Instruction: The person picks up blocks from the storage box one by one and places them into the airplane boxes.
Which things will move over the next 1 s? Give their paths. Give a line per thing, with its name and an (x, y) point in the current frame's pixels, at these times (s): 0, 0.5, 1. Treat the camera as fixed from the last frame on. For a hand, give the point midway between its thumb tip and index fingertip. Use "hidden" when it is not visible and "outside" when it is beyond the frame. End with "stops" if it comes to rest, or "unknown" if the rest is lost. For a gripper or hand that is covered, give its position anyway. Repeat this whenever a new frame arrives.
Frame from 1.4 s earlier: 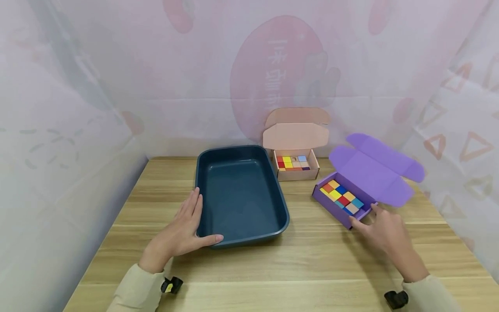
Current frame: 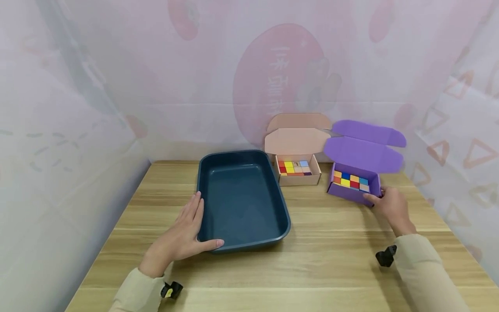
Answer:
light orange-yellow block: (355, 179) (353, 172) (352, 168)
teal block: (364, 181) (362, 174) (360, 170)
right hand: (362, 197) (364, 188) (365, 185)

